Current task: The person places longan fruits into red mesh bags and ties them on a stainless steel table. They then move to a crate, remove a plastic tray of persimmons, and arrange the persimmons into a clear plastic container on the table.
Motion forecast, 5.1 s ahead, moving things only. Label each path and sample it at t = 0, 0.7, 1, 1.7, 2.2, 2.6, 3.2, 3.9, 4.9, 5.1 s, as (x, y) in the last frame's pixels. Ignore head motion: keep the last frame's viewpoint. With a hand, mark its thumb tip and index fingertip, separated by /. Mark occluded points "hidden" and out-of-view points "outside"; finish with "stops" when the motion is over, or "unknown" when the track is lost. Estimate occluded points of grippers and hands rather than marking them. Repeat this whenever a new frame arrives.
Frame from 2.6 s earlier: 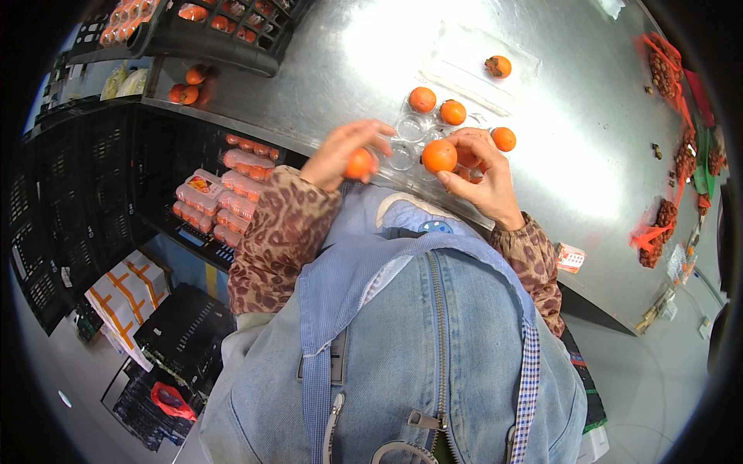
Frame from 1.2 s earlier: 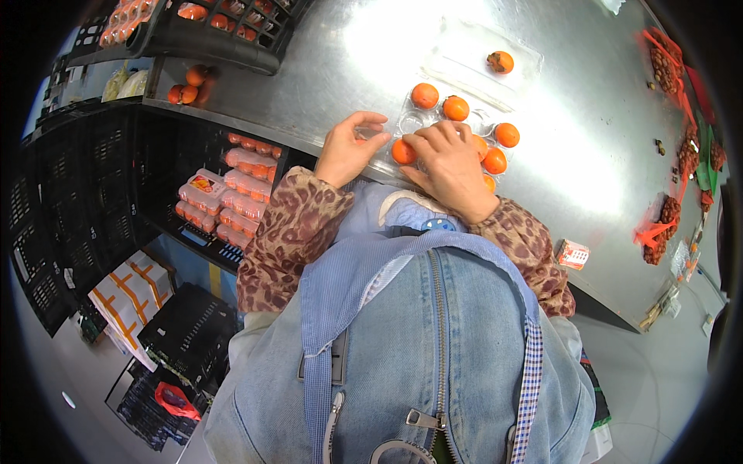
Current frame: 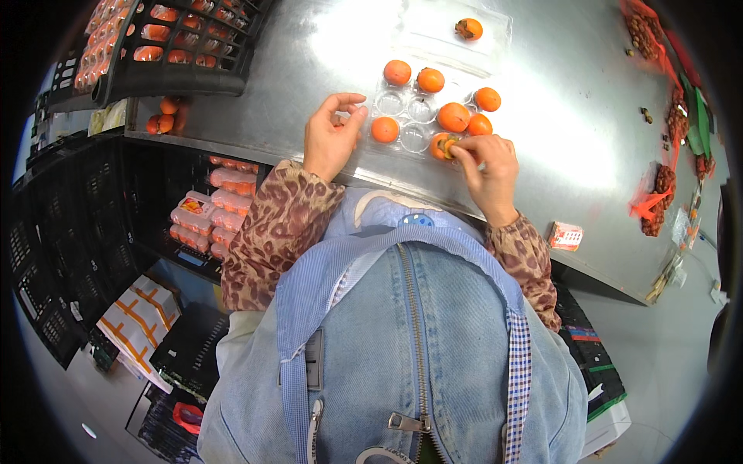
orange persimmon: hidden (401, 153) (397, 154) (393, 153) (392, 152) (391, 150) (372, 135) hidden (395, 171) (396, 169)
orange persimmon: (445, 146) (437, 141) (432, 144) (472, 91) (460, 87) stops
orange persimmon: (453, 117) (453, 117) (453, 117) (453, 117) (453, 117) (451, 116) (421, 107) stops
orange persimmon: (478, 126) (478, 126) (478, 126) (478, 126) (478, 126) hidden hidden (479, 124) (417, 126) (426, 124)
left hand: (367, 113)/(363, 100) (441, 172)/(438, 129) (431, 162)/(430, 123) (421, 161)/(421, 123) (419, 157)/(421, 130) (420, 154)/(419, 130) (404, 132)/(399, 116) (407, 139)/(405, 125) (393, 106)/(439, 143) (414, 123)/(430, 131)
right hand: (454, 150)/(461, 143) (451, 144)/(440, 140) (443, 150)/(448, 135) (468, 101)/(486, 82) (460, 96)/(466, 76) (449, 132)/(461, 102) (426, 125)/(427, 96) (466, 126)/(497, 129) (458, 148)/(464, 120) (465, 140)/(464, 121)

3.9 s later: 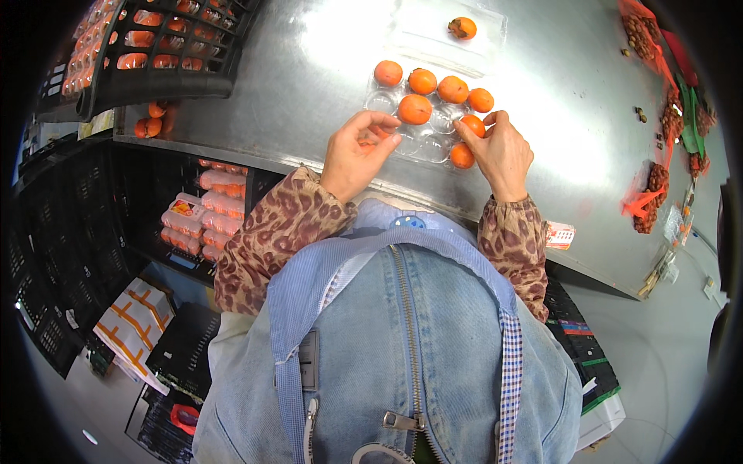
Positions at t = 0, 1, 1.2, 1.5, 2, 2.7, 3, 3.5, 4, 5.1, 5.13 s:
orange persimmon: hidden (385, 175) (386, 173) (383, 153) (387, 155) (236, 139) (213, 142) (397, 190) (403, 165) (390, 143) (388, 144)
orange persimmon: (470, 128) (410, 136) (419, 134) (422, 136) (426, 146) (225, 106) (173, 110) stops
orange persimmon: (462, 155) (462, 155) (462, 155) (462, 155) (462, 155) (462, 155) (462, 157) (456, 170) (444, 163) (467, 160) (467, 159)
left hand: (397, 141)/(395, 127) (383, 109)/(430, 146) (404, 127)/(421, 134) (423, 160)/(416, 117) (430, 169)/(426, 126) (210, 112)/(226, 101) (193, 116)/(206, 104) (432, 147)/(443, 170) (441, 189)/(439, 144) (381, 118)/(409, 135) (378, 116)/(408, 135)
right hand: (457, 126)/(489, 130) (449, 151)/(455, 122) (456, 143)/(455, 123) (446, 145)/(443, 127) (433, 145)/(432, 138) (478, 145)/(484, 132) (460, 171)/(469, 146) (460, 182)/(455, 152) (444, 177)/(449, 144) (463, 171)/(474, 149) (463, 170)/(473, 148)

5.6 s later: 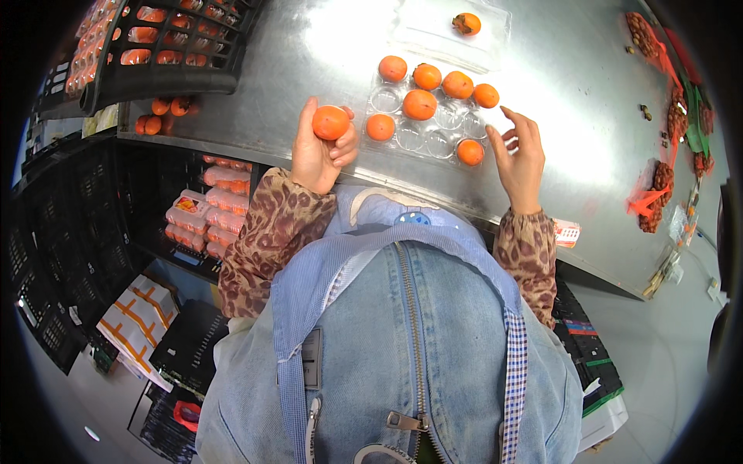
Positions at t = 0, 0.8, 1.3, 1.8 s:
orange persimmon: (331, 122) (283, 79) (276, 78) (276, 78)
persimmon with dark calyx: (467, 23) (467, 23) (465, 24) (488, 27)
left hand: (313, 98)/(352, 115) (281, 82)/(269, 71) (272, 97)/(261, 83) (283, 98)/(274, 83)
right hand: (489, 129)/(502, 109) (502, 119)/(510, 104) (462, 36)/(460, 13) (473, 35)/(484, 14)

